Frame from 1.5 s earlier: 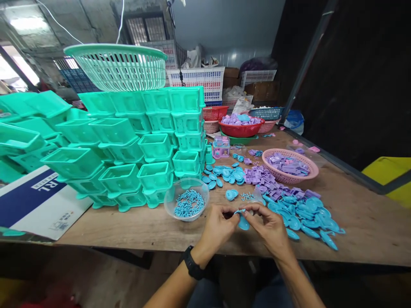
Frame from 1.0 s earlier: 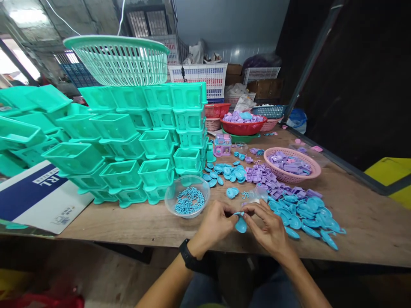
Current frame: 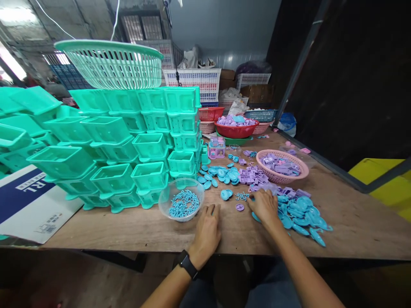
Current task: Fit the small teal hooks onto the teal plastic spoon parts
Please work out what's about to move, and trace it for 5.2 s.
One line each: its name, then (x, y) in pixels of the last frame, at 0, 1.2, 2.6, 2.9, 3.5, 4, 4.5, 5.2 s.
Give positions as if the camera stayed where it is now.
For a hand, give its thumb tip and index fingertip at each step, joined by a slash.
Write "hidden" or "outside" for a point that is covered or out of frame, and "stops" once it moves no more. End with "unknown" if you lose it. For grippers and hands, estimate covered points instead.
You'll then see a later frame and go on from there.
teal plastic spoon part: hidden (221, 212) (231, 216) (244, 225) hidden hidden hidden hidden
teal plastic spoon part: (225, 195) (225, 195) (225, 195) (225, 195) (221, 202) (224, 215) (224, 215) (230, 219)
small teal hook: hidden hidden hidden hidden hidden hidden (236, 202) (234, 211)
left hand: (212, 223)/(220, 210) (223, 212)/(217, 209) (229, 219)/(233, 228) (236, 212)/(236, 211) (216, 202)/(222, 199) (220, 214)/(224, 209) (221, 214)/(224, 214) (229, 213)/(233, 219)
right hand: (249, 197)/(249, 200) (229, 217)/(229, 221) (230, 214)/(234, 220) (246, 217)/(247, 221) (244, 195)/(243, 197) (245, 199)/(241, 200) (238, 204)/(235, 202) (236, 211)/(234, 211)

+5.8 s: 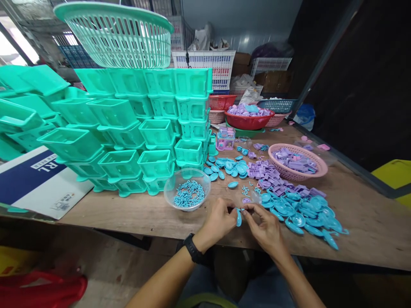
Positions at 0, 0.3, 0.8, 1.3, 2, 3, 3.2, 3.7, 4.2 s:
teal plastic spoon part: (239, 218) (253, 225) hidden hidden hidden hidden hidden hidden hidden
teal plastic spoon part: (232, 185) (232, 185) (236, 187) (233, 195) (238, 206) (237, 204) (238, 203) (241, 207) (274, 209)
small teal hook: (242, 210) (255, 214) hidden hidden hidden hidden hidden hidden hidden
left hand: (234, 212)/(237, 220) (249, 212)/(249, 220) (232, 187)/(234, 186) (231, 194)/(234, 190) (234, 203)/(238, 204) (236, 205)/(238, 209) (233, 207)/(236, 212) (232, 213)/(238, 219) (228, 188)/(230, 174)
right hand: (244, 210)/(240, 211) (257, 214)/(253, 214) (241, 206)/(235, 205) (239, 212)/(231, 212) (248, 206)/(248, 204) (242, 205)/(242, 206) (241, 206)/(241, 207) (242, 207)/(241, 211) (269, 206)/(266, 204)

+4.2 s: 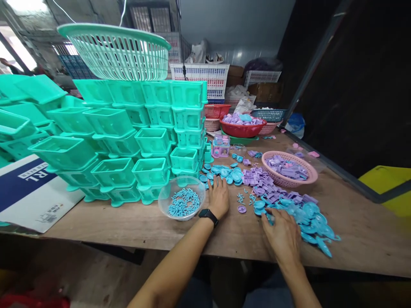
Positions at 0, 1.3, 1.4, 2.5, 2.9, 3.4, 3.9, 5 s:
teal plastic spoon part: hidden (227, 211) (227, 211) (236, 213) (236, 213) (235, 213) (233, 210) (249, 223)
left hand: (223, 196)/(226, 181) (221, 211)/(223, 209) (221, 212)/(224, 211) (236, 216)/(237, 225) (236, 216)/(233, 225) (236, 214)/(232, 224) (232, 214)/(233, 222) (234, 206)/(228, 198)
right hand: (264, 214)/(262, 212) (242, 215)/(241, 215) (242, 217)/(240, 217) (240, 214)/(241, 212) (242, 212)/(242, 211) (240, 211)/(241, 211) (237, 211)/(237, 212) (253, 218)/(253, 225)

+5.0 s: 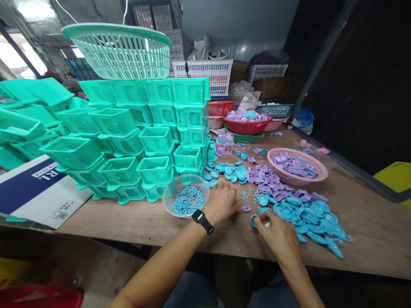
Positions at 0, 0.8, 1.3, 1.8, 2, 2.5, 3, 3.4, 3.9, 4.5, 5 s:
teal plastic spoon part: hidden (229, 203) (233, 208) (237, 210) (237, 210) (236, 208) (238, 206) (253, 210) (269, 215) hidden hidden
teal plastic spoon part: (213, 183) (213, 183) (213, 183) (213, 183) (213, 183) (213, 183) (213, 183) (213, 183) (217, 185) (228, 211) (229, 210)
left hand: (238, 204)/(232, 196) (229, 213)/(235, 208) (228, 209)/(231, 207) (234, 208)/(237, 209) (235, 208)/(239, 210) (235, 207)/(238, 209) (235, 210)/(239, 215) (240, 215)/(245, 216) (222, 197)/(224, 187) (221, 210)/(226, 208) (228, 210)/(229, 210)
right hand: (258, 217)/(258, 223) (250, 195)/(248, 196) (249, 196)/(249, 197) (245, 207)/(245, 205) (242, 209)/(242, 209) (240, 207)/(241, 207) (241, 207)/(240, 207) (245, 211)/(244, 211) (266, 215)/(261, 213) (244, 197)/(242, 199) (243, 192)/(241, 194)

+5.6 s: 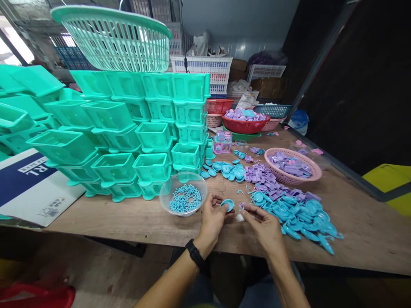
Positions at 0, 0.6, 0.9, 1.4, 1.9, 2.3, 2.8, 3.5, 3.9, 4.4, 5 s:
teal plastic spoon part: (227, 205) (231, 207) (233, 209) (242, 210) (252, 211) (268, 219) (264, 218) (258, 215) stops
teal plastic spoon part: hidden hidden hidden hidden hidden hidden (232, 203) (235, 204) (243, 212) (243, 214) (242, 217)
small teal hook: hidden hidden hidden hidden hidden hidden hidden (243, 192) (244, 202) (244, 204) (242, 207)
left hand: (232, 204)/(223, 201) (230, 206)/(232, 204) (231, 207)/(234, 206) (230, 211)/(236, 212) (244, 211)/(247, 206) (233, 186)/(234, 179) (227, 205)/(231, 204) (233, 203)/(235, 202) (240, 206)/(244, 208) (240, 209)/(243, 212) (238, 211)/(241, 219)
right hand: (240, 209)/(241, 207) (242, 208)/(241, 207) (239, 209)/(236, 211) (239, 210)/(234, 211) (254, 213)/(250, 215) (267, 209)/(263, 208) (241, 189)/(241, 194) (244, 193)/(240, 192) (246, 201)/(245, 201) (247, 205)/(245, 204) (246, 208)/(243, 208)

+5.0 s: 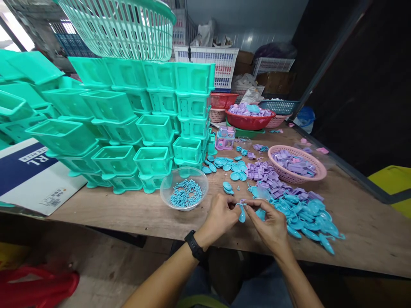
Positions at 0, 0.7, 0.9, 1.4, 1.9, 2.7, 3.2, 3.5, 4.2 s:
teal plastic spoon part: (242, 214) (261, 216) (261, 216) hidden hidden hidden hidden hidden hidden
teal plastic spoon part: (227, 186) (231, 188) (230, 190) (231, 188) (235, 191) (232, 198) (232, 197) (232, 197) hidden
left hand: (239, 207)/(241, 216) (228, 192)/(231, 186) (224, 191)/(227, 191) (227, 189)/(229, 191) (237, 191)/(233, 190) (232, 198)/(236, 199) (229, 200)/(235, 197) (229, 200)/(234, 198) (230, 207)/(235, 209)
right hand: (247, 205)/(244, 205) (297, 200)/(293, 199) (291, 199)/(289, 197) (242, 188)/(241, 191) (237, 188)/(236, 191) (237, 199)/(236, 197) (237, 199)/(234, 200) (237, 199)/(234, 201) (237, 204)/(235, 204)

